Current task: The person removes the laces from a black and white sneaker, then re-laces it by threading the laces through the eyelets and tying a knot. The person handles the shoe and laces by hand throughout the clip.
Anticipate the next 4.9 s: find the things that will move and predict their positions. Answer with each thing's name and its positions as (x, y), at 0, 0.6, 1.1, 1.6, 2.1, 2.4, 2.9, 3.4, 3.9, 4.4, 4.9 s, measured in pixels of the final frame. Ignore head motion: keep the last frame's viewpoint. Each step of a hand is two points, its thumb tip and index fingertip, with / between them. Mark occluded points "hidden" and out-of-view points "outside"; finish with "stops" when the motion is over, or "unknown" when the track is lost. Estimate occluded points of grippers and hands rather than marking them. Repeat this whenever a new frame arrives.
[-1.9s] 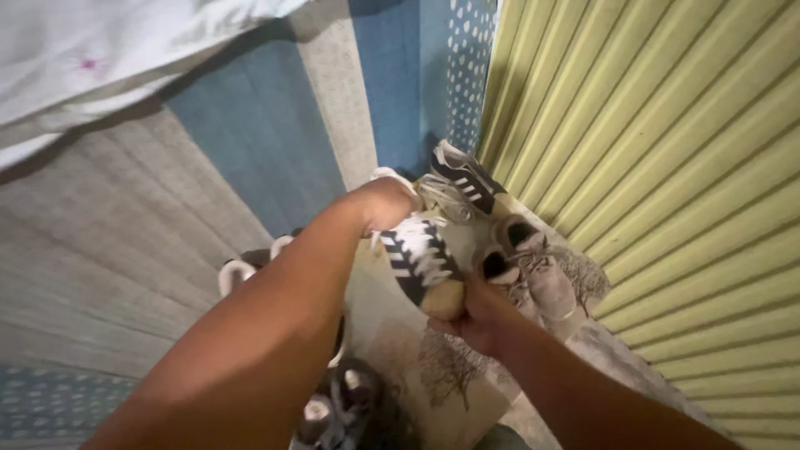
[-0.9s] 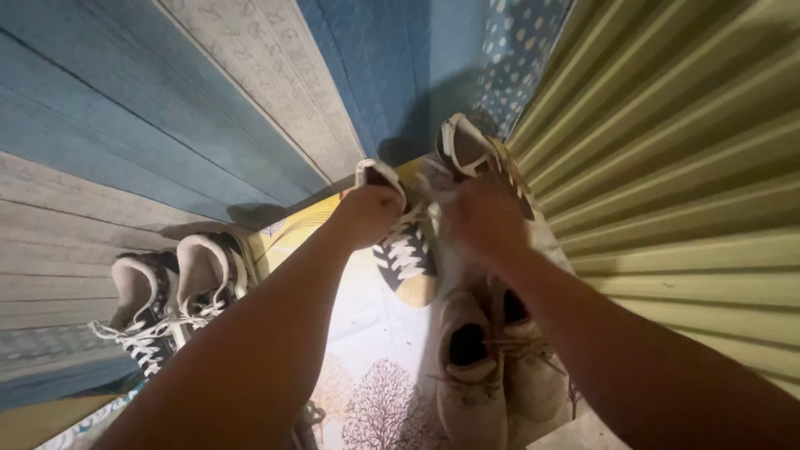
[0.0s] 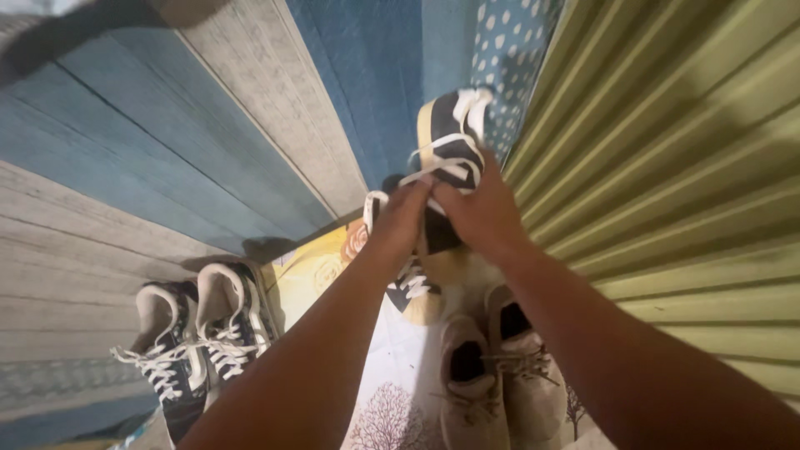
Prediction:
black three-stripe sneaker, mostly unlaced: (448, 169) (334, 242) (139, 400) (226, 396) (375, 315) (321, 290) (271, 264) (170, 262) (151, 282) (233, 281) (247, 280)
white shoelace: (440, 162) (375, 180) (258, 342) (267, 350) (415, 283) (420, 230) (386, 314) (274, 236) (306, 268) (241, 321) (230, 344)
left hand: (426, 172)/(440, 179) (313, 250)/(338, 231) (50, 438)/(158, 403) outside/(230, 438) (333, 333)/(407, 323) (263, 300)/(348, 282) (209, 294)/(314, 280) (78, 285)/(196, 247) (62, 315)/(197, 277) (126, 343)/(258, 278) (124, 325)/(276, 273)
right hand: (434, 183)/(462, 150) (503, 155)/(476, 175) (414, 367)/(397, 373) (250, 449)/(290, 321) (413, 339)/(416, 302) (525, 261)/(532, 265) (440, 311)/(463, 243) (374, 324)/(421, 251) (407, 317)/(415, 322) (197, 389)/(193, 353) (203, 402)/(148, 366)

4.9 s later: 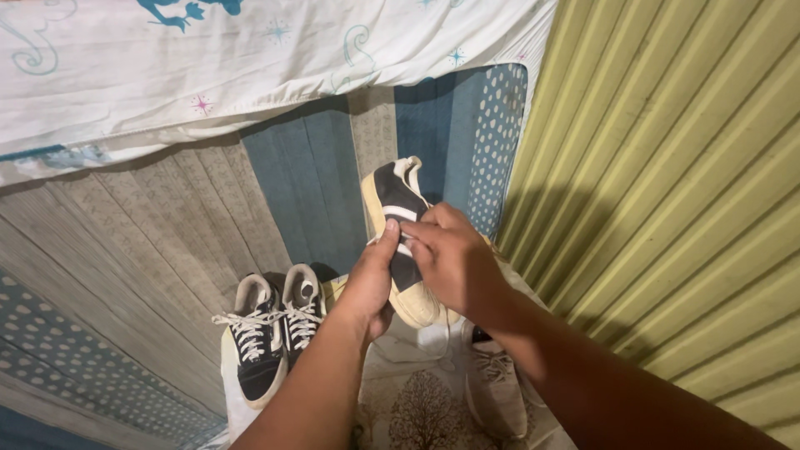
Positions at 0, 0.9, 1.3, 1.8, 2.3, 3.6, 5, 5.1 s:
black three-stripe sneaker, mostly unlaced: (400, 235) (371, 224) (382, 220) (380, 205) (402, 244) (399, 293) (415, 239) (415, 242)
white shoelace: (406, 244) (421, 224) (423, 250) (436, 248) (458, 323) (443, 362) (429, 328) (432, 333)
left hand: (391, 219)/(419, 226) (343, 218)/(394, 219) (363, 215)/(400, 220) (380, 213)/(390, 209) (374, 219)/(302, 189) (425, 249)/(426, 250) (400, 245)/(418, 250) (403, 246)/(422, 247)
right hand: (413, 244)/(404, 226) (440, 228)/(435, 234) (433, 249)/(431, 253) (433, 254)/(434, 248) (457, 245)/(451, 243) (441, 258)/(444, 232) (446, 269)/(461, 249) (443, 272)/(442, 255)

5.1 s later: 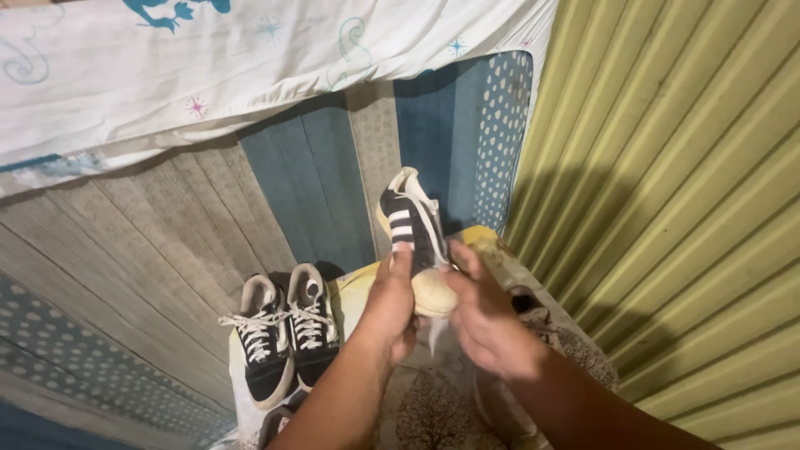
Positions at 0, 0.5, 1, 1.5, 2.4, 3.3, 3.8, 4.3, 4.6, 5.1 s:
black three-stripe sneaker, mostly unlaced: (415, 240) (418, 238) (397, 231) (390, 234) (405, 249) (410, 235) (391, 222) (445, 222) (475, 218) (572, 242)
white shoelace: (436, 331) (444, 243) (430, 271) (424, 321) (425, 274) (428, 261) (425, 318) (471, 245) (518, 253) (379, 247)
left hand: (403, 245)/(422, 244) (398, 244)/(415, 229) (379, 244)/(400, 230) (379, 247)/(379, 236) (412, 275)/(383, 248) (427, 264)/(393, 231) (405, 239)/(407, 231) (426, 237)/(437, 236) (455, 249)/(467, 259) (278, 221)/(290, 214)
right hand: (445, 270)/(443, 251) (430, 184)/(422, 178) (416, 234)/(418, 233) (432, 261)/(427, 260) (431, 272)/(426, 281) (435, 262)/(441, 238) (422, 252)/(415, 248) (478, 267)/(427, 304) (510, 257)/(449, 263) (595, 243)/(566, 247)

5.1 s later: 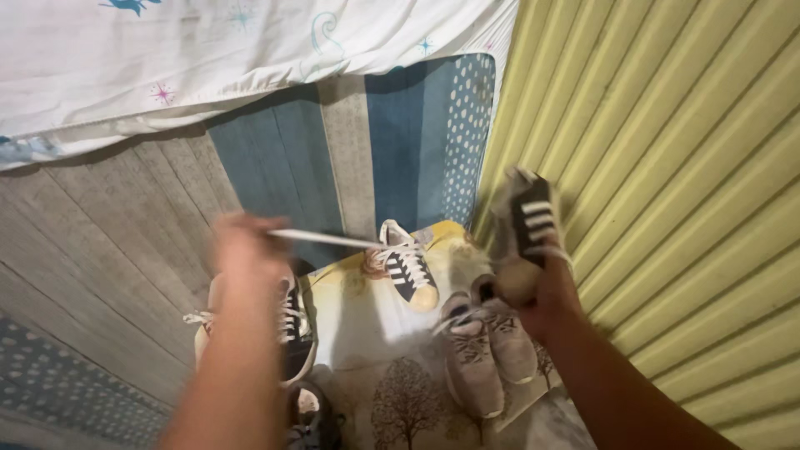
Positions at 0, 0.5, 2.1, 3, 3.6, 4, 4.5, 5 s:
black three-stripe sneaker, mostly unlaced: (528, 233) (472, 215) (472, 248) (623, 248) (622, 254) (501, 206) (523, 211) (602, 244)
white shoelace: (344, 240) (521, 274) (408, 220) (409, 273) (393, 319) (494, 285) (422, 270) (407, 280)
left hand: (241, 215)/(253, 207) (505, 268)/(507, 273) (356, 228)/(382, 235) (204, 227)/(207, 237) (217, 288)/(242, 304) (407, 288)/(456, 354) (293, 251)/(290, 235) (187, 243)/(198, 242)
right hand: (547, 232)/(523, 237) (488, 271)/(491, 242) (496, 281)/(490, 273) (644, 266)/(625, 260) (649, 271)/(627, 266) (508, 242)/(517, 224) (553, 247)/(542, 240) (631, 267)/(609, 252)

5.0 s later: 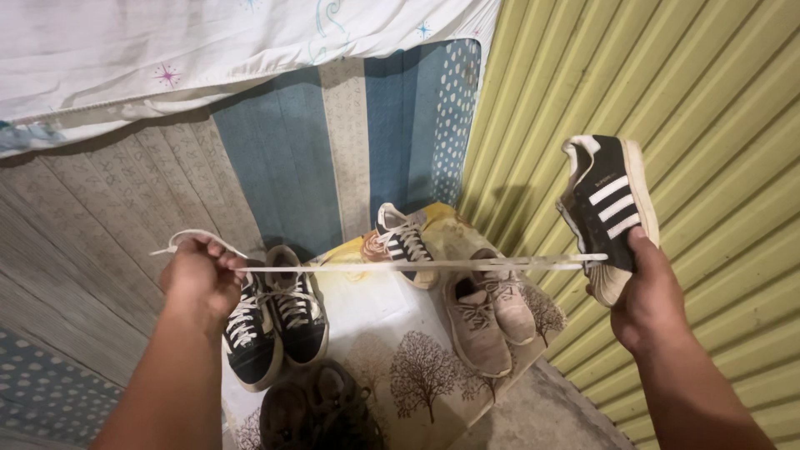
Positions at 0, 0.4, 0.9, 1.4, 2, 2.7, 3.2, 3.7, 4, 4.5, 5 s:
black three-stripe sneaker, mostly unlaced: (608, 215) (620, 214) (529, 195) (540, 148) (628, 139) (639, 149) (499, 197) (661, 204) (662, 211) (639, 232) (610, 234)
white shoelace: (419, 265) (420, 279) (486, 300) (497, 235) (481, 236) (483, 251) (467, 262) (447, 263) (440, 270) (419, 290) (406, 290)
left hand: (195, 238)/(207, 236) (222, 271)/(242, 284) (363, 277)/(361, 277) (448, 257)/(449, 276) (332, 269)/(337, 280) (307, 301)/(308, 304) (448, 250)/(463, 256) (227, 251)/(227, 245) (202, 258)/(210, 249) (177, 257)/(190, 249) (143, 272)/(153, 270)
right hand: (638, 232)/(613, 223) (648, 230)/(624, 221) (572, 218)/(536, 222) (578, 181)/(543, 173) (666, 171)/(627, 159) (672, 178)/(640, 169) (527, 228)/(513, 215) (684, 234)/(661, 224) (690, 239)/(669, 229) (672, 254)/(641, 245) (645, 254)/(612, 248)

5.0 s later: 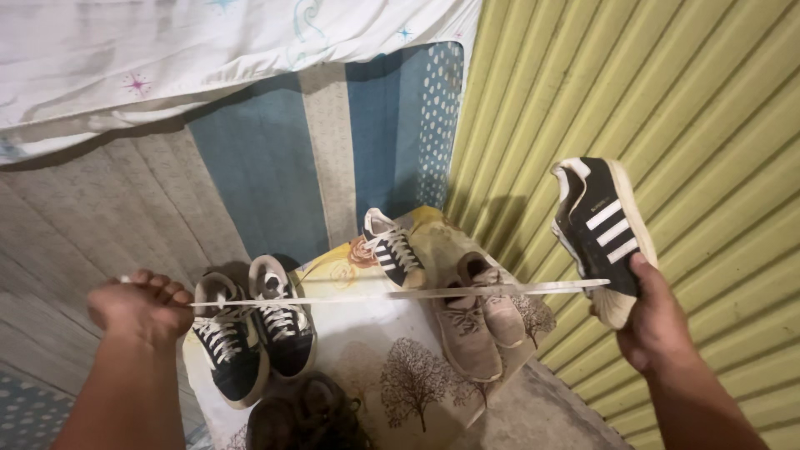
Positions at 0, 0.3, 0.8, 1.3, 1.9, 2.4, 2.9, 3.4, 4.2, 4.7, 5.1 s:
black three-stripe sneaker, mostly unlaced: (604, 235) (561, 218) (557, 178) (457, 162) (622, 74) (599, 99) (559, 78) (621, 51) (712, 151) (676, 179) (640, 181)
white shoelace: (400, 295) (383, 306) (391, 303) (462, 271) (489, 178) (479, 207) (478, 225) (493, 175) (466, 241) (425, 239) (412, 237)
left hand: (128, 286)/(138, 284) (173, 245)/(180, 244) (192, 297)/(208, 293) (416, 248)/(428, 240) (399, 206)/(402, 219) (364, 257)/(373, 265) (402, 232)/(388, 218) (390, 212)/(405, 226) (241, 262)/(248, 274) (166, 250)/(174, 260) (147, 241)/(161, 247)
right hand: (638, 256)/(606, 249) (600, 231)/(565, 225) (591, 204)/(567, 198) (512, 186)/(472, 188) (662, 89)/(620, 71) (648, 121)/(599, 106) (595, 112)/(574, 103) (667, 85)/(638, 85) (745, 172)/(715, 164) (713, 200)/(682, 186) (678, 199)/(649, 189)

